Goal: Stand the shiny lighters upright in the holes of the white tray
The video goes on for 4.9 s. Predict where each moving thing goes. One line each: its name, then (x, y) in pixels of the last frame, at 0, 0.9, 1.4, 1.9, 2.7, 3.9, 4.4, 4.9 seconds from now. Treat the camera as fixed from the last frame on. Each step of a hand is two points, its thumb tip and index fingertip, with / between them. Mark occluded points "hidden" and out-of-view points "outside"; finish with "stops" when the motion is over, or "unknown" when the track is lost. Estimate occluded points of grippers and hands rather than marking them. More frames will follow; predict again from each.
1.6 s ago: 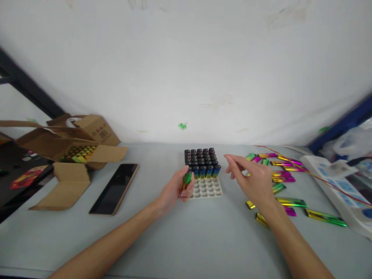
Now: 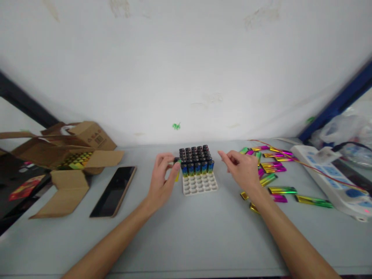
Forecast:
green-gold shiny lighter: (177, 169) (186, 172) stops
green-gold shiny lighter: (245, 195) (245, 195) (245, 195) (245, 195) (249, 188) (188, 181) (181, 180) (182, 177)
left hand: (178, 164)/(179, 165) (188, 177)/(187, 171) (190, 178)/(186, 172) (188, 177)/(179, 183) (194, 187)/(186, 197) (197, 180)/(195, 182) (194, 175)/(185, 187) (197, 179)/(190, 176)
right hand: (219, 153)/(223, 162) (222, 153)/(217, 147) (223, 153)/(218, 149) (243, 141)/(242, 150) (247, 191)/(246, 186) (219, 154)/(214, 154) (219, 156)/(214, 155) (213, 161)/(209, 159)

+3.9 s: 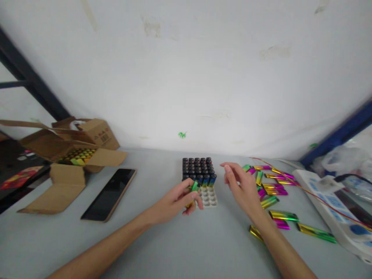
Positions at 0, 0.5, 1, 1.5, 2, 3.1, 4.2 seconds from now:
green-gold shiny lighter: (192, 194) (183, 191) (186, 188) (183, 179) (194, 184) stops
green-gold shiny lighter: (256, 232) (256, 232) (256, 232) (256, 232) (256, 232) (269, 239) (192, 191)
left hand: (199, 193)/(196, 195) (195, 187)/(185, 199) (199, 192)/(191, 188) (187, 173)/(191, 172) (196, 185)/(199, 179) (191, 182)/(193, 164) (202, 195)/(197, 204)
right hand: (223, 169)/(217, 167) (222, 171)/(217, 168) (216, 175)/(212, 172) (214, 177)/(212, 165) (221, 172)/(217, 162) (278, 249)/(275, 237) (228, 174)/(225, 169)

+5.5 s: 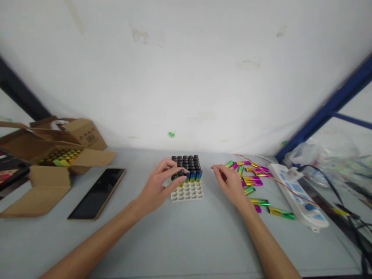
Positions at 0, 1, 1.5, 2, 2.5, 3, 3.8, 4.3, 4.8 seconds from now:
green-gold shiny lighter: (235, 184) (235, 184) (235, 184) (235, 184) (235, 184) (236, 183) (194, 204) (186, 185) (177, 184)
left hand: (183, 177)/(188, 173) (189, 178)/(191, 174) (189, 180)/(190, 176) (183, 183)/(178, 157) (183, 185)/(177, 155) (178, 183)/(178, 163) (197, 194)/(200, 197) (193, 185)/(191, 194) (182, 176)/(177, 193)
right hand: (215, 170)/(211, 171) (224, 166)/(220, 166) (228, 164)/(224, 165) (264, 177)/(262, 183) (227, 189)/(234, 175) (228, 187)/(232, 176) (192, 219)/(190, 190) (232, 194)/(230, 177) (238, 159)/(233, 154)

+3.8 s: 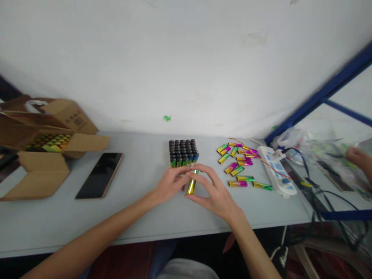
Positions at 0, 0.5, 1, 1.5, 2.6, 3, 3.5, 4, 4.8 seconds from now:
green-gold shiny lighter: (192, 183) (184, 167) (176, 167) (176, 170) (191, 159) stops
green-gold shiny lighter: (224, 157) (224, 157) (224, 157) (224, 157) (224, 157) (224, 157) (224, 158) (191, 178) (177, 170)
left hand: (194, 174)/(196, 176) (191, 166)/(189, 174) (180, 159)/(175, 174) (181, 159)/(182, 170) (191, 160)/(195, 155) (181, 165)/(176, 138) (164, 158)/(164, 153) (192, 169)/(190, 179) (181, 160)/(177, 178)
right hand: (190, 194)/(189, 172) (224, 173)/(224, 159) (231, 143)/(227, 138) (225, 145)/(221, 143) (241, 144)/(237, 139) (232, 148)/(229, 150) (217, 161)/(222, 143) (189, 189)/(193, 159) (208, 160)/(210, 168)

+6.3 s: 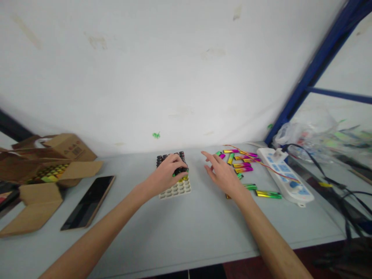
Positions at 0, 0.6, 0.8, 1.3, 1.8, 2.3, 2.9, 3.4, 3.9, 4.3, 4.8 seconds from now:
green-gold shiny lighter: (215, 156) (215, 156) (215, 156) (212, 158) (174, 186) (167, 187) (163, 181) (159, 177) (151, 176) (158, 183) (159, 184)
left hand: (187, 172)/(188, 170) (180, 174)/(182, 163) (172, 178)/(167, 157) (153, 174)/(152, 162) (176, 178)/(178, 185) (170, 174)/(174, 187) (173, 178)/(165, 193) (168, 174)/(164, 182) (154, 170)/(158, 173) (160, 184)/(164, 181) (160, 185)/(165, 182)
right hand: (207, 165)/(203, 152) (225, 153)/(227, 161) (228, 155)/(224, 153) (206, 162)/(210, 147) (174, 201)/(171, 166) (195, 173)/(190, 158) (193, 175)/(187, 168) (192, 174)/(187, 167) (195, 171)/(191, 168) (197, 169)/(192, 168) (204, 164)/(201, 164)

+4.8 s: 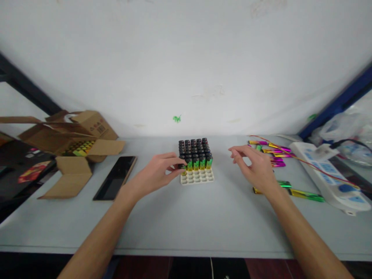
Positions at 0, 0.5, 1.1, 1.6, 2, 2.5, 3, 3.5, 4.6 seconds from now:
green-gold shiny lighter: (307, 195) (307, 195) (303, 196) (210, 170) (198, 168) (190, 172) (188, 171) (187, 171) (190, 168)
left hand: (184, 170)/(188, 168) (182, 169)/(176, 166) (189, 168)/(176, 175) (201, 171)/(201, 180) (199, 168)/(202, 176) (193, 157)/(196, 176) (189, 160)/(190, 177) (191, 162)/(193, 162) (190, 166)/(194, 163)
right hand: (234, 153)/(229, 153) (305, 157)/(299, 167) (302, 197)/(294, 191) (209, 178)/(211, 170) (203, 172)/(198, 163) (217, 152)/(213, 148) (221, 150)/(218, 147) (221, 151)/(219, 156) (301, 159)/(291, 162)

